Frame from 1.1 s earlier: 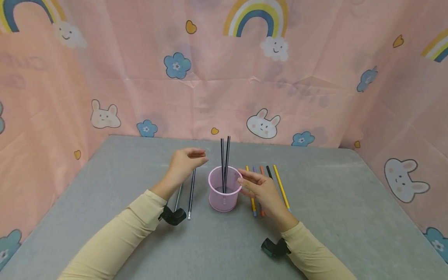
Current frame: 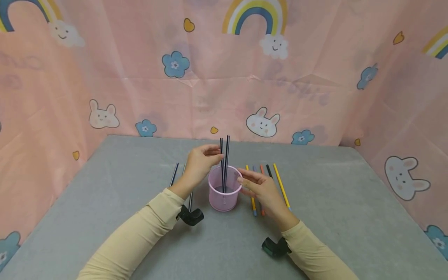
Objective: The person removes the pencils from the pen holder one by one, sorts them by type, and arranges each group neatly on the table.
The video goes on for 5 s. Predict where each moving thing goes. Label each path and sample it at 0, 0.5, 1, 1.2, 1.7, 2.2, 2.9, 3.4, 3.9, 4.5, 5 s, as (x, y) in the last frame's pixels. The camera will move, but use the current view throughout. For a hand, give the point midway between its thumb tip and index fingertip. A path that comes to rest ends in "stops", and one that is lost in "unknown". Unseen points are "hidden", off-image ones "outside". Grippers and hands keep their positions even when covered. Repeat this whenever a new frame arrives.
dark striped pencil: (223, 166) (220, 162) (207, 150) (200, 144) (184, 142) (176, 154) (166, 174) (161, 182) (161, 185) stops
left hand: (229, 151) (227, 147) (211, 132) (204, 128) (188, 124) (184, 134) (180, 153) (176, 162) (175, 168) (174, 172) (178, 161)

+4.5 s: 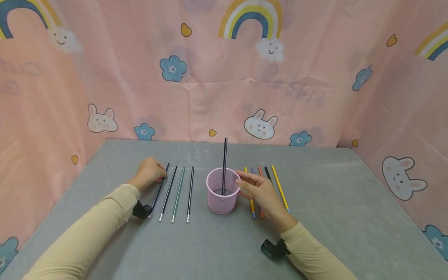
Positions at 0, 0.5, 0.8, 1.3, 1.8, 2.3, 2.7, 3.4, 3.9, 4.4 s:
dark navy pencil: (225, 166) (225, 166) (225, 166) (225, 166) (225, 166) (226, 167) (228, 167) (222, 156) (212, 149) (196, 150)
left hand: (173, 175) (176, 163) (194, 159) (219, 159) (230, 158) (234, 159) (236, 157) (230, 143) (219, 136) (203, 136)

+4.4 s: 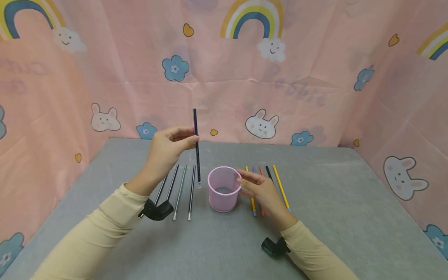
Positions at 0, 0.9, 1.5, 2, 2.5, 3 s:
dark navy pencil: (197, 149) (175, 161) (162, 172) (152, 175) (150, 179) (150, 185)
left hand: (205, 135) (184, 147) (173, 156) (165, 159) (163, 164) (163, 171)

